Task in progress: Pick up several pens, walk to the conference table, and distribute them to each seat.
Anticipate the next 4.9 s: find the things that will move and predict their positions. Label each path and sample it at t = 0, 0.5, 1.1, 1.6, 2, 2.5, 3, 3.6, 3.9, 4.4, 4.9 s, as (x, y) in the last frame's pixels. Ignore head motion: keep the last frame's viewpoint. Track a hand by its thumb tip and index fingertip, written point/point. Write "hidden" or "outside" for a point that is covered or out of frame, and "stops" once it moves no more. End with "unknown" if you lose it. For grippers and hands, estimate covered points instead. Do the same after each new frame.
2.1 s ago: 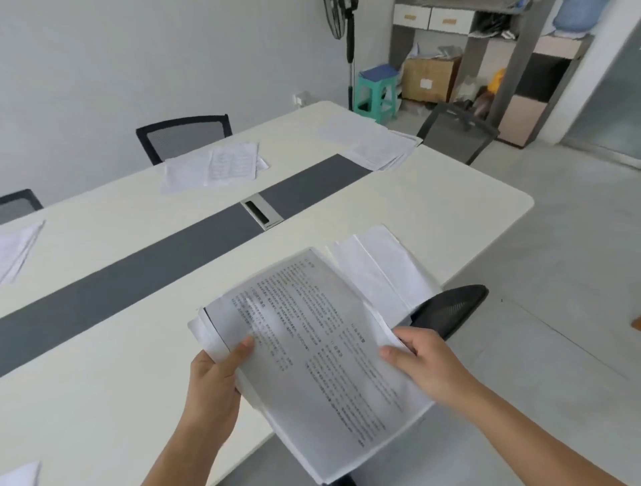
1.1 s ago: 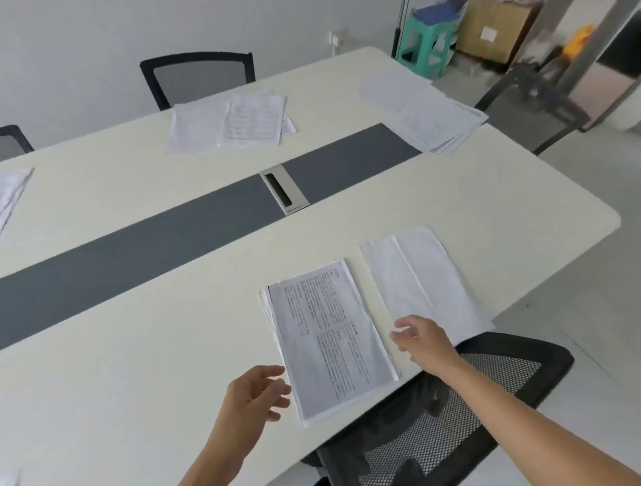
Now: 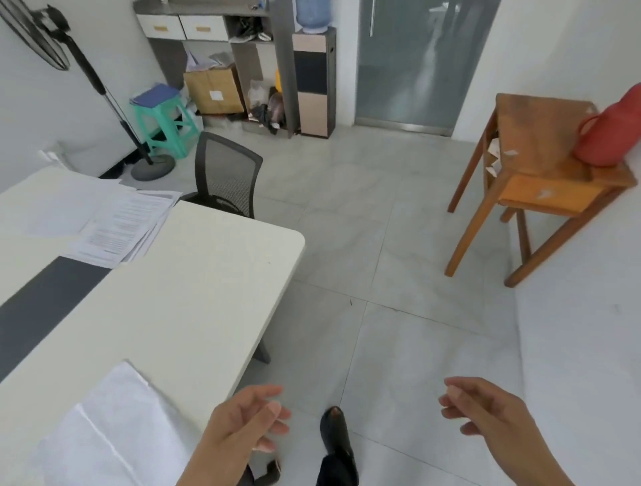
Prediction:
bunch of pens: hidden hidden hidden (255, 9) (255, 9) (255, 9) (255, 9) (255, 9) (255, 9) (254, 13) outside
left hand: (277, 414)/(285, 396) (311, 193)/(319, 189) (313, 104)/(315, 102) (264, 66)/(266, 65) (255, 46)/(256, 45) (230, 31)/(230, 31) (207, 13)/(208, 12) (206, 1)/outside (206, 1)/outside outside outside
right hand: (451, 395)/(443, 390) (435, 204)/(430, 201) (389, 93)/(386, 92) (328, 57)/(326, 56) (309, 45)/(307, 44) (266, 20)/(264, 20) (244, 11)/(243, 10) outside (245, 5)/(255, 1) (246, 8)/(252, 5) outside

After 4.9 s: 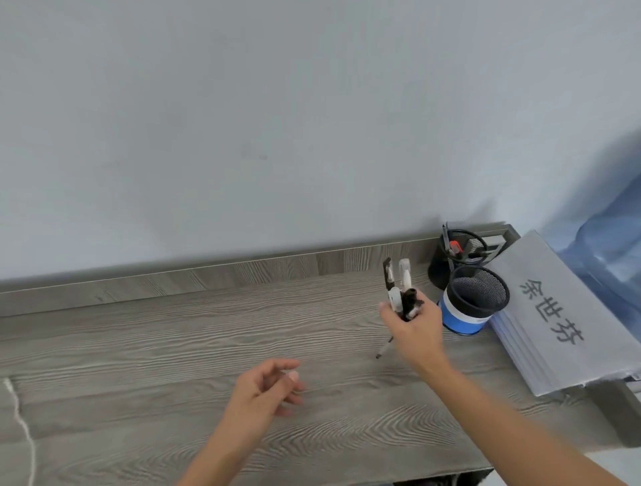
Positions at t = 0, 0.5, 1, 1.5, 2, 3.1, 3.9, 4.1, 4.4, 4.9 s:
bunch of pens: (400, 299) (376, 314) (334, 367) (268, 390) outside hidden hidden hidden hidden hidden
left hand: (292, 377)/(298, 368) (300, 365)/(304, 353) (333, 336)/(328, 352) (249, 363)/(231, 343) outside unknown
right hand: (381, 305)/(395, 315) (369, 322)/(376, 328) (334, 392)/(344, 377) (283, 440)/(302, 429) outside unknown

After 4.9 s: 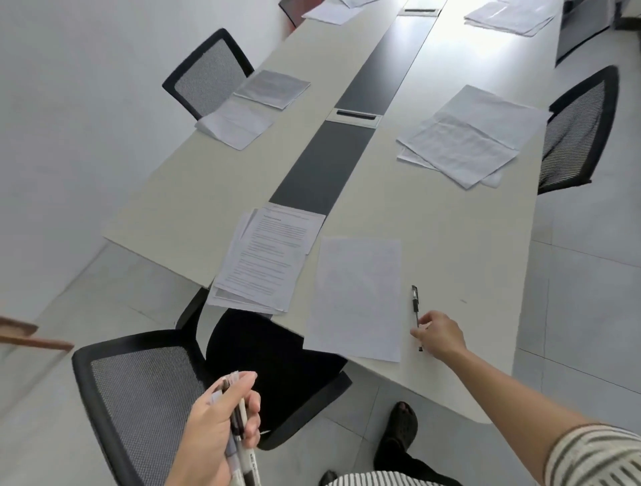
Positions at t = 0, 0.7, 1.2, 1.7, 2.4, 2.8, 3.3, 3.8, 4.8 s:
bunch of pens: (238, 431) (339, 327) (515, 351) outside outside outside (626, 78) (570, 59) (620, 3)
white pen: hidden hidden (523, 339) outside outside outside (600, 46) (511, 87) (504, 91)
left hand: (257, 376)/(258, 377) (346, 272)/(350, 272) (540, 298)/(546, 295) outside outside outside (599, 61)/(601, 61) (544, 48)/(546, 48) outside
right hand: (413, 328)/(420, 324) (410, 347)/(411, 346) (545, 384)/(530, 391) outside outside outside (636, 39)/(638, 45) (532, 74)/(530, 81) (629, 4)/(627, 9)

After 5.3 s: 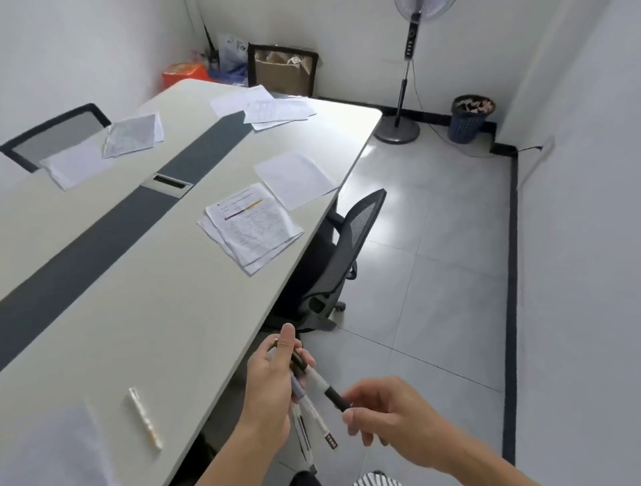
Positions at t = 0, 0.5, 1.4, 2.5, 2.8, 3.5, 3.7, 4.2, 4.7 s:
bunch of pens: (304, 406) (338, 287) (378, 159) (319, 145) (348, 112) (412, 80) (409, 76) (387, 34) (364, 22)
black-capped pen: (325, 389) (394, 268) (405, 167) (326, 161) stops
translucent gray pen: hidden hidden hidden hidden (346, 118) (448, 71) (445, 65) (422, 32) (380, 16)
left hand: (291, 323)/(300, 349) (339, 231)/(345, 249) (358, 130)/(367, 141) (301, 130)/(304, 136) (331, 96)/(335, 101) (410, 69)/(412, 72) (408, 67)/(409, 69) (387, 24)/(387, 26) (358, 16)/(359, 20)
right hand: (345, 416)/(339, 417) (419, 269)/(413, 278) (425, 149)/(428, 154) (337, 145)/(339, 148) (363, 113)/(362, 123) (460, 73)/(460, 76) (456, 66)/(456, 70) (430, 33)/(429, 36) (390, 16)/(391, 20)

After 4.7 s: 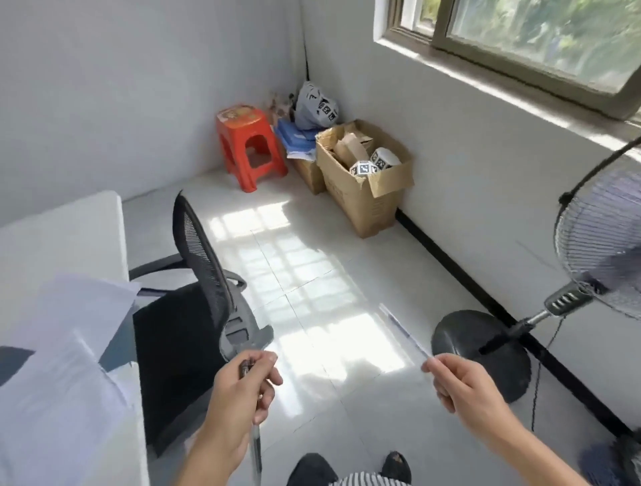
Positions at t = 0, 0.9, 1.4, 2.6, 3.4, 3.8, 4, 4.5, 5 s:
bunch of pens: (253, 423) (141, 280) (143, 244) (107, 226) (143, 124) (95, 130) (62, 117) outside outside
translucent gray pen: (407, 334) (197, 195) (100, 204) (87, 271) stops
black retractable pen: hidden hidden hidden hidden (153, 121) (119, 103) (91, 90) (24, 102) outside
left hand: (276, 361)/(278, 370) (128, 249)/(136, 252) (113, 237)/(125, 233) (54, 236)/(70, 220) (113, 115)/(124, 116) (74, 122)/(82, 123) (39, 108)/(47, 108) outside outside
right hand: (430, 365)/(426, 383) (218, 193)/(223, 200) (115, 190)/(124, 197) (120, 204)/(121, 206) (167, 109)/(168, 114) (131, 95)/(132, 98) (103, 85)/(105, 90) (33, 92)/(40, 96) outside

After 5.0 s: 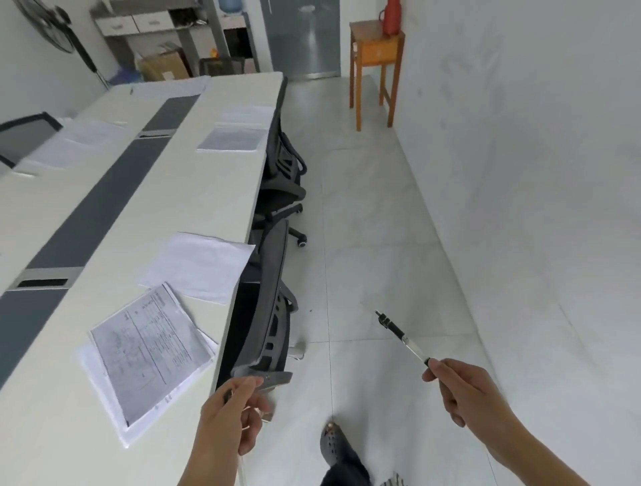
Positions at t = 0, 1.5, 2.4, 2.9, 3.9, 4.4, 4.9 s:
bunch of pens: (238, 446) (208, 271) hidden hidden hidden hidden hidden
black retractable pen: (404, 339) (217, 222) (212, 230) (212, 230) hidden hidden hidden
white pen with black grip: hidden hidden (244, 162) (325, 114) (324, 63) (271, 55) (244, 109)
left hand: (253, 382)/(266, 387) (166, 261)/(186, 259) (212, 143)/(229, 153) (310, 107)/(317, 112) (282, 74)/(285, 75) (263, 80)/(265, 81) (245, 104)/(245, 107)
right hand: (431, 362)/(424, 387) (233, 219)/(234, 212) (270, 154)/(273, 160) (337, 115)/(339, 115) (333, 68)/(332, 70) (280, 58)/(282, 60) (250, 109)/(250, 111)

